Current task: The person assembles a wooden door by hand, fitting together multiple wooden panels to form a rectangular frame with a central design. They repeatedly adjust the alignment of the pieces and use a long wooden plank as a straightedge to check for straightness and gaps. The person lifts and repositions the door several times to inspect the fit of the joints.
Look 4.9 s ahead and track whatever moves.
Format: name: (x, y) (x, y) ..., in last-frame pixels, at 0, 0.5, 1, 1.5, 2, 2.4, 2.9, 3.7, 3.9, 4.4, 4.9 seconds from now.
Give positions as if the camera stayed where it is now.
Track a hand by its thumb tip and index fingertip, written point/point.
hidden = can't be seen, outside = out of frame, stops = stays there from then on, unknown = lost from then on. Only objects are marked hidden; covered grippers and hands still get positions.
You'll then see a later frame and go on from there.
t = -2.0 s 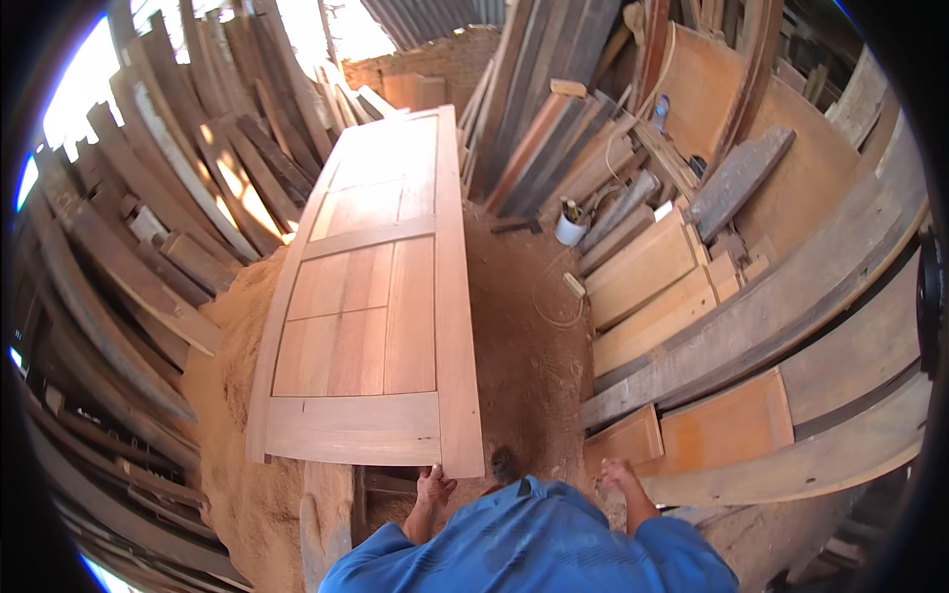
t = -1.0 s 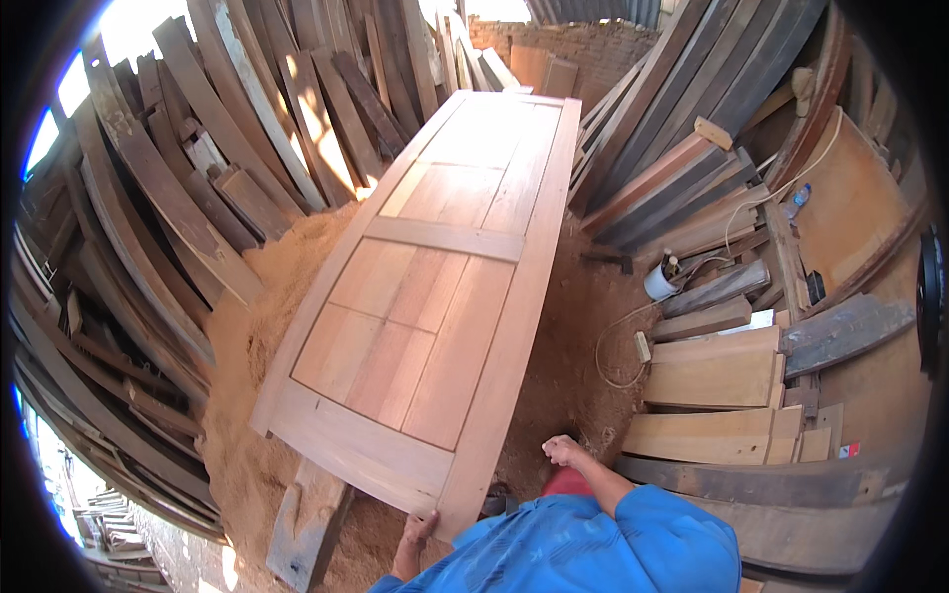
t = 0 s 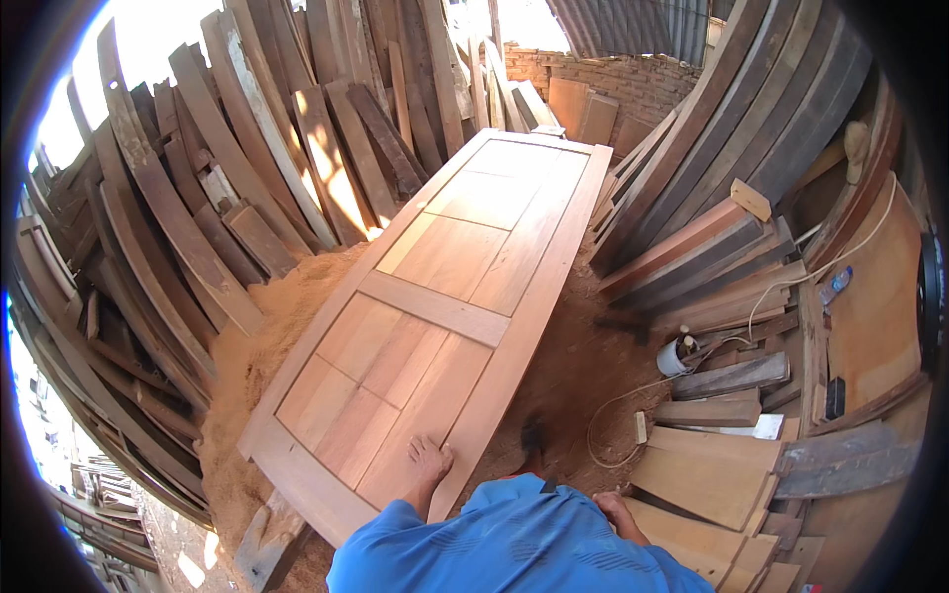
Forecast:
right hand: (591, 498)/(593, 506) (640, 426)/(636, 430) (633, 386)/(634, 393) (609, 282)/(611, 288) (566, 242)/(570, 240) (534, 217)/(536, 213) (492, 212)/(498, 201) stops

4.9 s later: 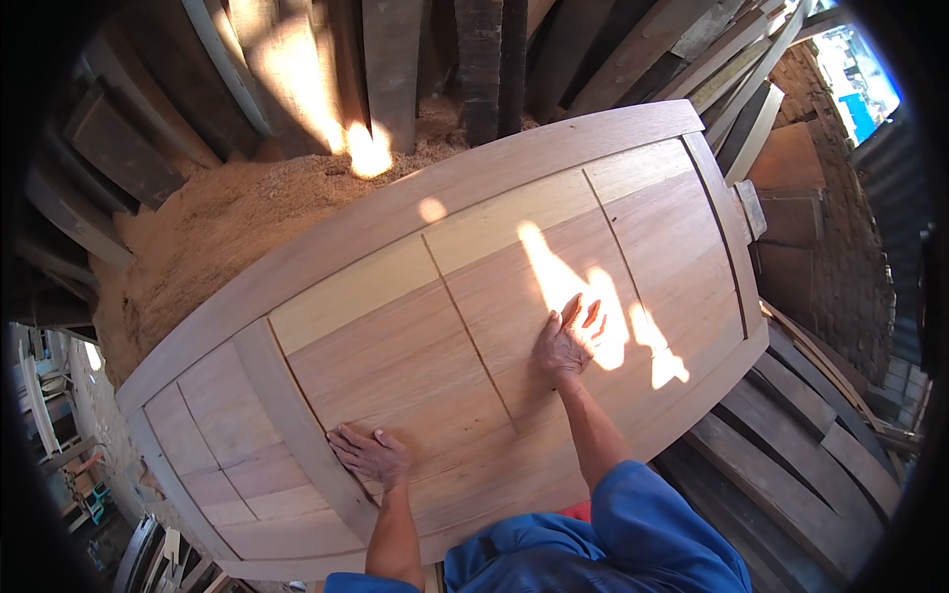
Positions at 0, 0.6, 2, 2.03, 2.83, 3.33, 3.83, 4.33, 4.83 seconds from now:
right hand: (554, 319)/(585, 299) (554, 319)/(585, 300) (562, 312)/(590, 295) (562, 311)/(590, 293) (574, 300)/(601, 284) (566, 292)/(593, 280) (569, 294)/(595, 280) (565, 301)/(591, 284) (561, 307)/(589, 288)

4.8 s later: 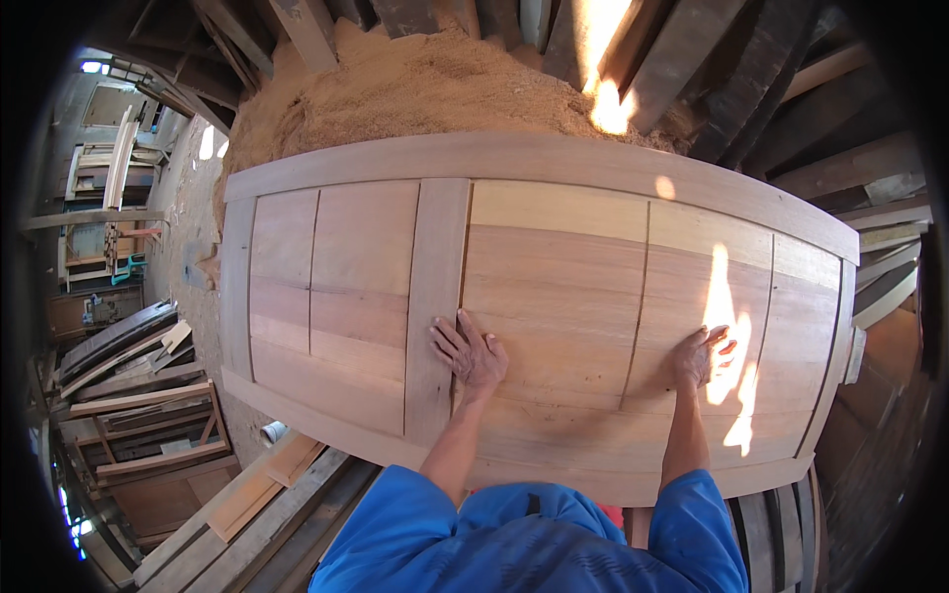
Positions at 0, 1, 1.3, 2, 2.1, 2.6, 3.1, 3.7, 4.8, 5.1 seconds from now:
right hand: (701, 330)/(726, 330) (695, 329)/(720, 329) (693, 330)/(719, 329) (694, 331)/(721, 332) (693, 331)/(720, 332) (697, 329)/(722, 326) (705, 324)/(727, 325) (682, 348)/(693, 339) (641, 448)/(660, 430) (694, 439)/(694, 428)

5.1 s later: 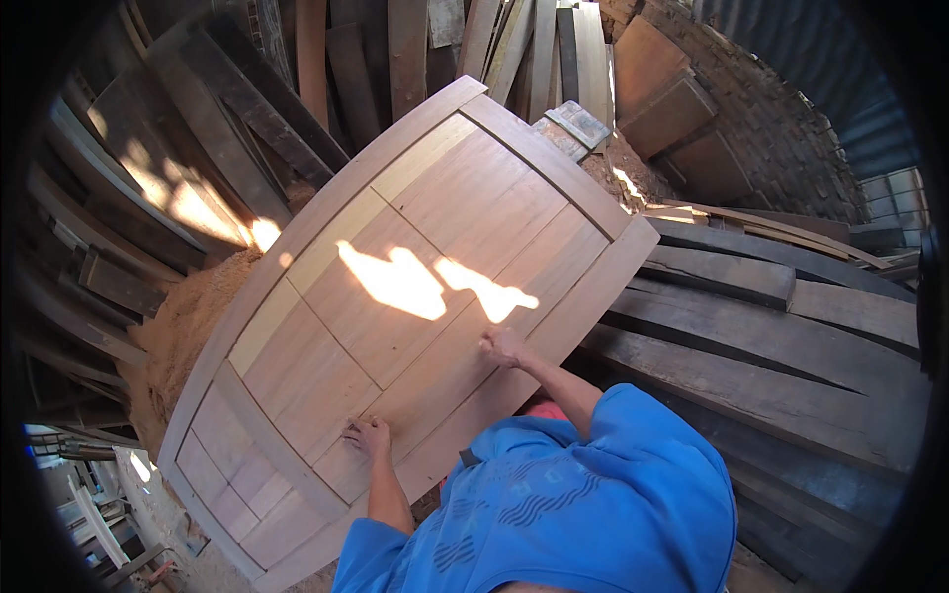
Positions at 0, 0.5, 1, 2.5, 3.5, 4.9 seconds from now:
left hand: (377, 420)/(345, 419) (394, 406)/(353, 403) (393, 418)/(362, 402) (449, 383)/(414, 391) (435, 427)/(412, 452) (461, 453)/(476, 461)
right hand: (483, 345)/(486, 337) (546, 353)/(556, 326) (525, 369)/(531, 356) (550, 261)/(567, 234) (555, 213)/(571, 221) (568, 176)/(585, 178)

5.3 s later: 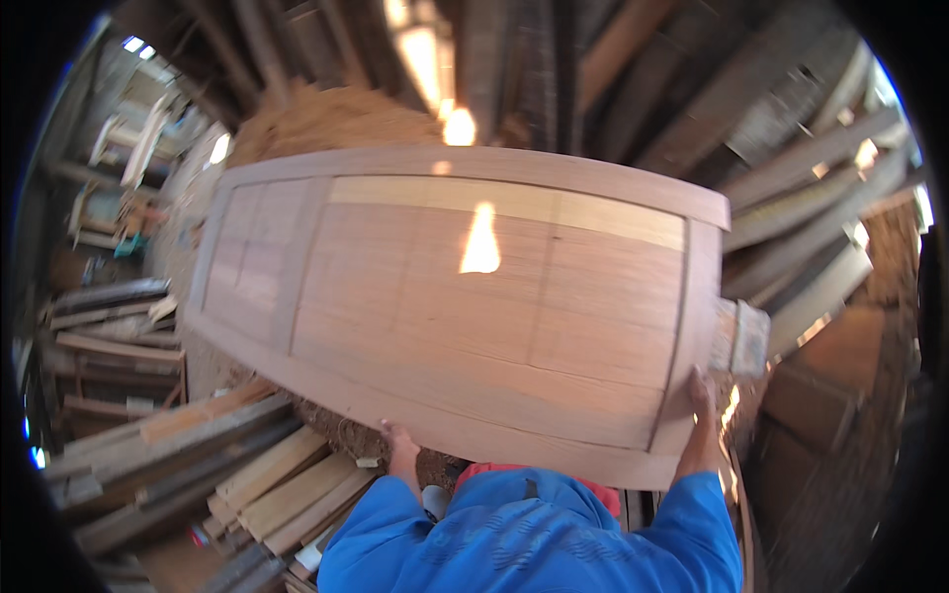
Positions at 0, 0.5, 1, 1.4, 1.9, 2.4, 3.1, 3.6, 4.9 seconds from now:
wooden panel door: (371, 282) (364, 256) (369, 253) stops
left hand: (387, 410)/(392, 418) (395, 415)/(409, 417) (393, 416)/(405, 417) (385, 418)/(404, 422) (387, 424)/(403, 428) (397, 428)/(415, 437) (411, 420)/(414, 439) (421, 430)/(431, 442) (409, 431)/(414, 444)
right hand: (701, 371)/(705, 379) (700, 353)/(694, 371) (701, 351)/(698, 374) (700, 356)/(694, 377) (703, 361)/(696, 381) stops

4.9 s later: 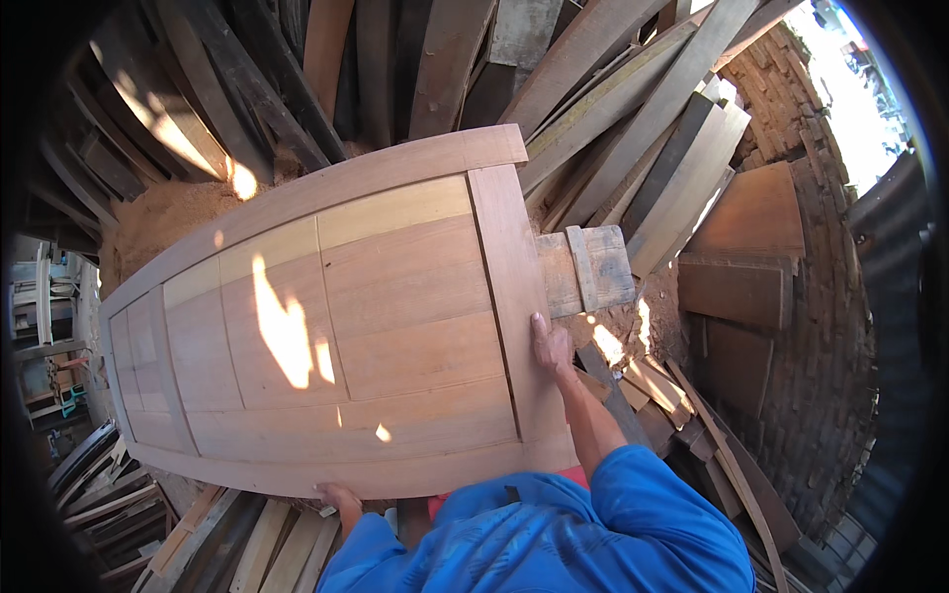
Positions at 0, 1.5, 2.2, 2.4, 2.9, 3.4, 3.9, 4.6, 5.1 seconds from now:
wooden panel door: (206, 353) (217, 352) (222, 352) (224, 352) (210, 358) (211, 372) (208, 367) (214, 352) (212, 351)
left hand: (314, 486)/(330, 494) (335, 494)/(342, 492) (333, 495)/(343, 488) (333, 497)/(343, 495) (337, 496)/(345, 491) (338, 495)/(347, 491) (342, 488)/(350, 485) (394, 475)/(402, 502) (486, 467)/(493, 469)
right hand: (536, 315)/(548, 337) (505, 196)/(522, 201) (508, 197)/(529, 201) (504, 199)/(524, 204) (511, 195)/(533, 197) (517, 192)/(535, 196) (525, 190)/(530, 181) (514, 186)/(537, 183) (514, 205)/(522, 196)

